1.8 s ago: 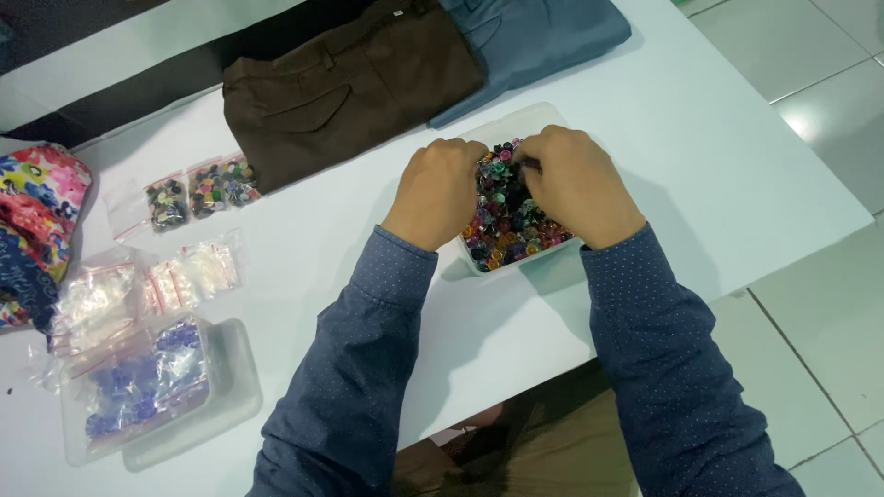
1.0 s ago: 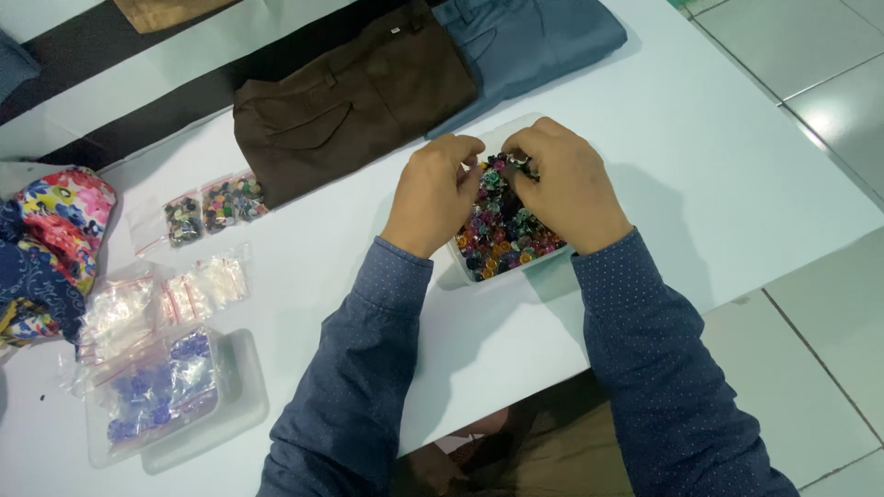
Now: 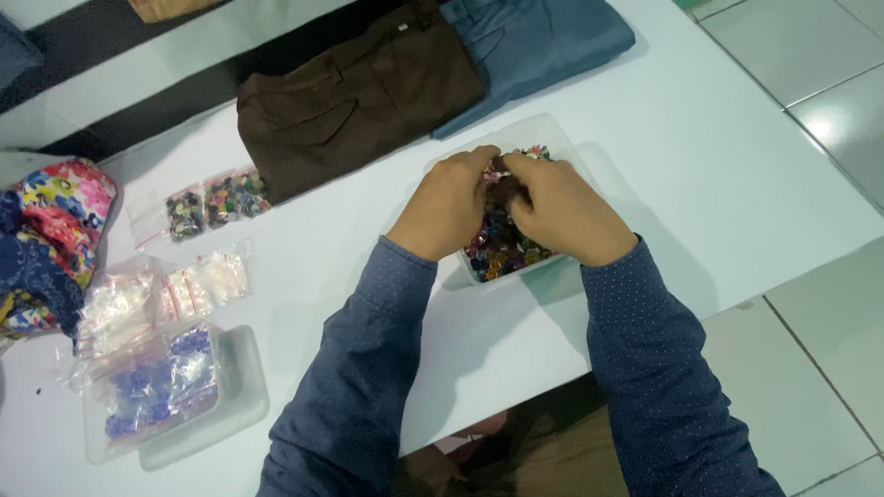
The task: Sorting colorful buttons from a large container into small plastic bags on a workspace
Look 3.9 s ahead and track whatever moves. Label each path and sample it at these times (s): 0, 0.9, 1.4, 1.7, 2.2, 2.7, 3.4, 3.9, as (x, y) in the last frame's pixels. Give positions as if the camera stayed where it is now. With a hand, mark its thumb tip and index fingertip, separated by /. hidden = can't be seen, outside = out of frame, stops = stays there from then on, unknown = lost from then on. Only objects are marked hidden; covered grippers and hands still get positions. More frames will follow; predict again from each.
clear plastic tub of colorful buttons: (514, 202) (514, 202) (514, 202) (514, 202) (514, 202) (514, 202) (514, 202) (484, 217)
small lavender button: hidden hidden hidden hidden hidden hidden (491, 166) (404, 219)
left hand: (477, 182)/(496, 155) (457, 186)/(477, 163) (456, 186)/(478, 164) (462, 185)/(478, 171) (466, 181)/(478, 175) (477, 190)/(489, 179) (490, 173)/(485, 92) (411, 219)/(401, 180)
right hand: (520, 198)/(506, 183) (517, 172)/(505, 164) (527, 186)/(509, 165) (536, 198)/(503, 173) (542, 151)/(533, 136) (547, 192)/(526, 178) (511, 165)/(499, 131) (454, 183)/(442, 173)

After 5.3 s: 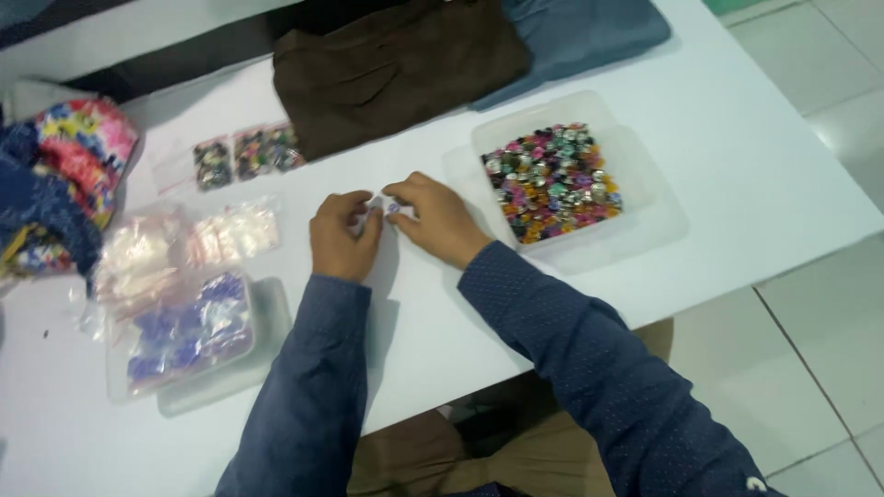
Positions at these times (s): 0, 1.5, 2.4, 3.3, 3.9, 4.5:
left hand: (380, 211)/(372, 198) (551, 217)/(552, 199) (534, 168)/(547, 161) (551, 155)/(558, 120) (543, 132)/(557, 114) (511, 162)/(539, 147)
right hand: (393, 217)/(382, 191) (573, 253)/(605, 200) (621, 227)/(636, 199) (578, 164)/(577, 156) (616, 142)/(582, 122) (559, 200)/(557, 219)

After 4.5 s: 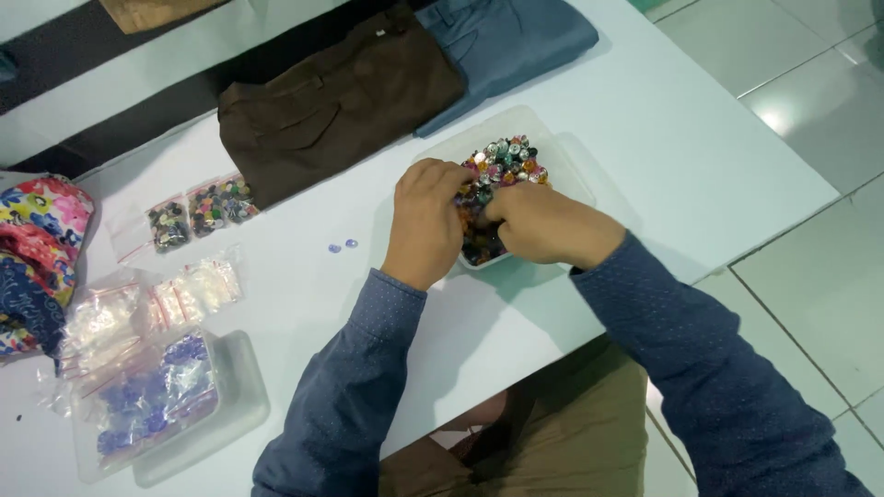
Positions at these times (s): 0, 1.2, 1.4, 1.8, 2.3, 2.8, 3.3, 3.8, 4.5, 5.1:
left hand: (445, 193)/(472, 174) (451, 180)/(470, 172) (457, 176)/(475, 159) (451, 173)/(474, 157) (457, 180)/(472, 163) (447, 174)/(472, 156) (470, 180)/(482, 161) (473, 185)/(490, 168) (439, 153)/(464, 135) (443, 158)/(467, 148)
right hand: (501, 221)/(503, 240) (523, 188)/(506, 162) (526, 193)/(501, 155) (517, 204)/(489, 176) (526, 175)/(505, 147) (500, 211)/(482, 187) (537, 134)/(528, 110) (564, 112)/(540, 107) (473, 246)/(480, 168) (528, 151)/(517, 134)

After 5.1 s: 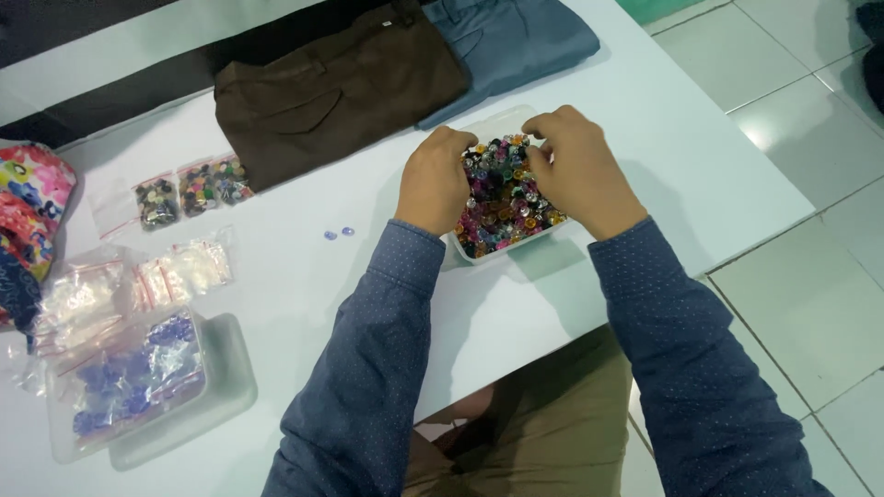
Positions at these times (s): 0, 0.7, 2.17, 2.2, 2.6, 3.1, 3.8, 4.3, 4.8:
left hand: (451, 151)/(474, 143) (458, 174)/(484, 179) (462, 176)/(479, 164) (462, 176)/(479, 165) (495, 167)/(501, 161) (468, 176)/(473, 172) (497, 176)/(506, 163) (475, 187)/(492, 173) (477, 203)/(482, 194)
right hand: (535, 149)/(525, 132) (514, 190)/(502, 172) (527, 190)/(512, 177) (529, 189)/(513, 176) (516, 168)/(506, 156) (518, 200)/(503, 189) (548, 134)/(533, 113) (553, 138)/(536, 120) (550, 141)/(534, 127)

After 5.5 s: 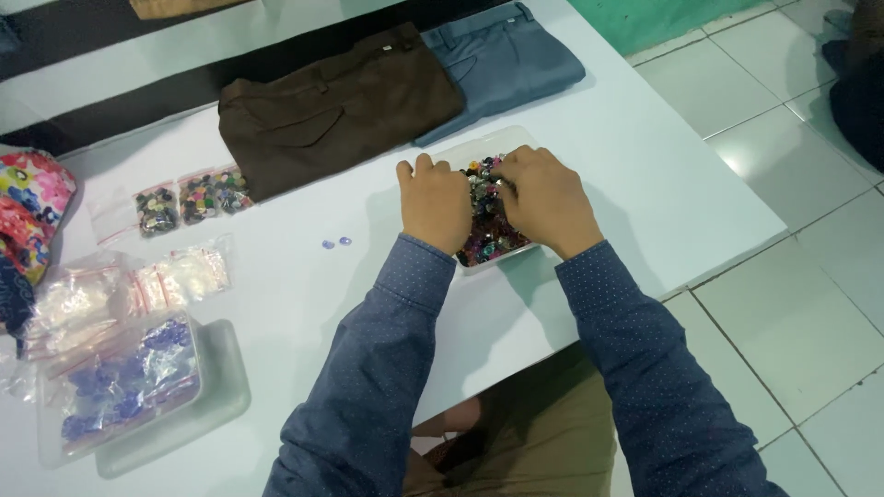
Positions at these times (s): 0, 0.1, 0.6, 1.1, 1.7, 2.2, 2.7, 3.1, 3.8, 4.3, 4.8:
left hand: (450, 199)/(454, 197) (448, 205)/(451, 207) (447, 208)/(457, 206) (437, 208)/(446, 206) (418, 185)/(440, 175) (432, 182)/(448, 170) (451, 187)/(464, 177) (452, 189)/(464, 180) (454, 187)/(467, 177) (488, 161)/(489, 154) (467, 163)/(465, 162)
right hand: (505, 188)/(497, 177) (506, 195)/(494, 192) (500, 224)/(490, 215) (499, 183)/(487, 174) (486, 199)/(482, 181) (499, 190)/(483, 180) (509, 179)/(494, 160) (504, 196)/(489, 184) (501, 196)/(489, 189) (495, 168)/(485, 123) (520, 205)/(521, 196)

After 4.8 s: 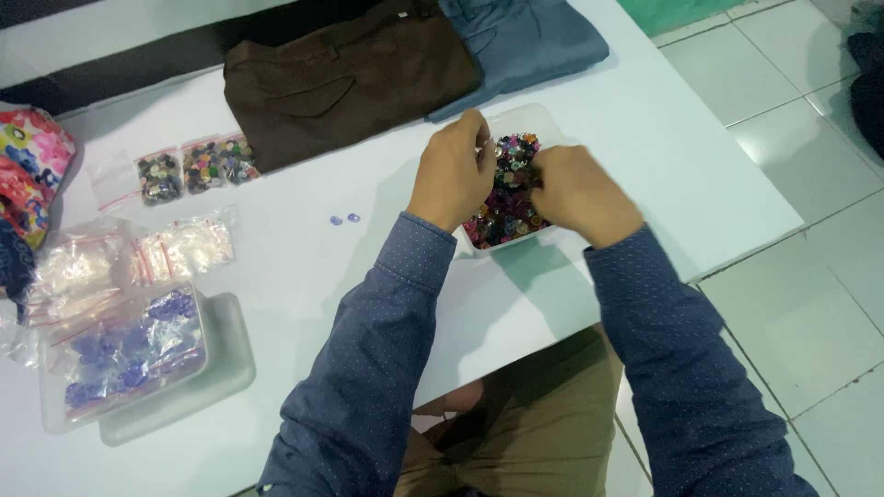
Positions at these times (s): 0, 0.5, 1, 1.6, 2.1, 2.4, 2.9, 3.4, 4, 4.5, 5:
small lavender button: hidden hidden hidden (446, 182) (358, 224) (353, 224) (352, 230) (353, 227) (353, 227) (353, 227) hidden
left hand: (486, 142)/(484, 141) (476, 175)/(481, 160) (483, 176)/(492, 166) (431, 194)/(433, 186) (330, 234)/(330, 226) (334, 236)/(335, 228) (341, 252)/(332, 235) (323, 241)/(308, 216) (342, 248)/(322, 221) (346, 238)/(320, 204) (446, 210)/(454, 184)
right hand: (536, 189)/(537, 180) (516, 148)/(510, 144) (528, 175)/(505, 164) (455, 189)/(445, 177) (356, 232)/(349, 224) (353, 231)/(345, 225) (359, 241)/(352, 225) (356, 238)/(353, 210) (352, 244)/(350, 209) (371, 238)/(365, 200) (517, 203)/(496, 178)

